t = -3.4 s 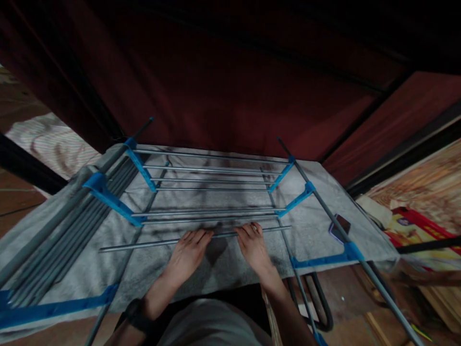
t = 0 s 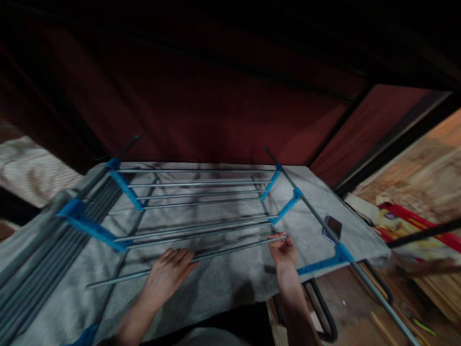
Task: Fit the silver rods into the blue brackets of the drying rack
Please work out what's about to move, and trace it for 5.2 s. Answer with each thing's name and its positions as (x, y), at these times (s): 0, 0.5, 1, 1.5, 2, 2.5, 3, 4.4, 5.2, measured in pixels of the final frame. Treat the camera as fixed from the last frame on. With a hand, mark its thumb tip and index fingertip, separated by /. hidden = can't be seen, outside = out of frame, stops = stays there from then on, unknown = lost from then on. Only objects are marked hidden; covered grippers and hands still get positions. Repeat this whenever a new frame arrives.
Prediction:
silver metal rod: (198, 259) (196, 262) (192, 268) (204, 257) (206, 248) (210, 252) (209, 251) (210, 258) (175, 202)
left hand: (194, 261)/(192, 260) (203, 265)/(204, 261) (208, 266)/(206, 267) (205, 260)/(203, 259) (198, 255)/(199, 248) (201, 257)/(200, 252) (185, 255)/(186, 252) (145, 263)/(136, 257) (203, 229)/(208, 216)
right hand: (285, 234)/(288, 237) (281, 237)/(281, 241) (278, 240)/(279, 247) (281, 227)/(280, 226) (282, 220)/(286, 222) (294, 224)/(286, 221) (294, 232)/(292, 232) (278, 247)/(281, 245) (245, 254)/(247, 252)

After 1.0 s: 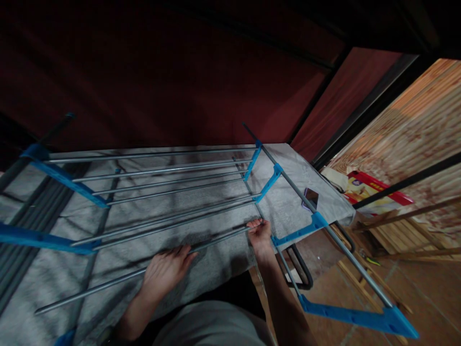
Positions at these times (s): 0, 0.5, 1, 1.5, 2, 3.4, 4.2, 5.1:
silver metal rod: (173, 259) (184, 246) (185, 237) (190, 241) (190, 239) (193, 245) (138, 194) (204, 225)
left hand: (191, 253)/(189, 255) (186, 248)/(186, 247) (178, 245)/(179, 238) (181, 246)/(180, 242) (163, 248)/(165, 244) (110, 266)/(98, 261) (170, 220)/(178, 205) (197, 233)/(199, 229)
right hand: (261, 217)/(262, 223) (262, 205)/(262, 204) (263, 199)/(266, 200) (274, 200)/(267, 198) (274, 208)/(273, 209) (262, 224)/(264, 221) (229, 235)/(231, 233) (266, 183)/(262, 178)

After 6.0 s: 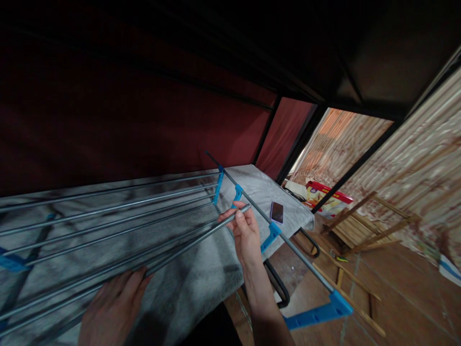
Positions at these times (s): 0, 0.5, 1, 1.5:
silver metal rod: (164, 262) (162, 265) (162, 267) (131, 293)
left hand: (145, 286)/(147, 276) (145, 289)/(144, 279) (145, 291)/(144, 283) (142, 292)/(130, 300)
right hand: (238, 212)/(235, 205) (235, 212)/(235, 205) (247, 208)/(241, 214) (240, 222)/(243, 229)

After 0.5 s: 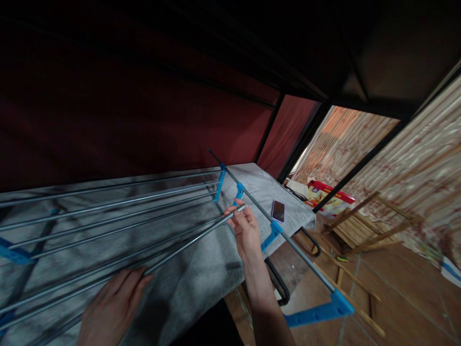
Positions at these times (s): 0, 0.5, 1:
silver metal rod: (164, 260) (164, 262) (134, 287)
left hand: (147, 284)/(147, 274) (147, 286)/(147, 278) (145, 286)/(133, 293)
right hand: (236, 210)/(237, 203) (249, 206)/(243, 211) (242, 220)/(244, 226)

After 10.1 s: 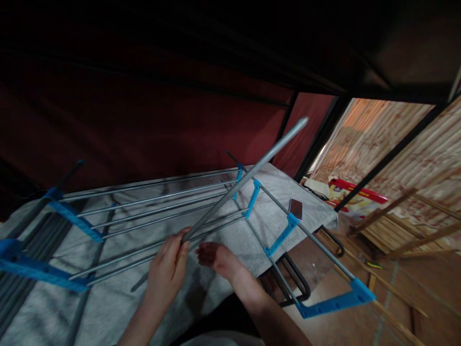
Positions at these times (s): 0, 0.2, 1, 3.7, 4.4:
silver metal rod: (212, 211) (193, 242) (188, 256) (185, 255) hidden
left hand: (186, 245)/(190, 232) (185, 255)/(187, 245) (183, 264)/(182, 260) unknown
right hand: (206, 247)/(203, 249) (227, 228)/(225, 223) (262, 208)/(258, 207) (260, 222)/(263, 218) unknown

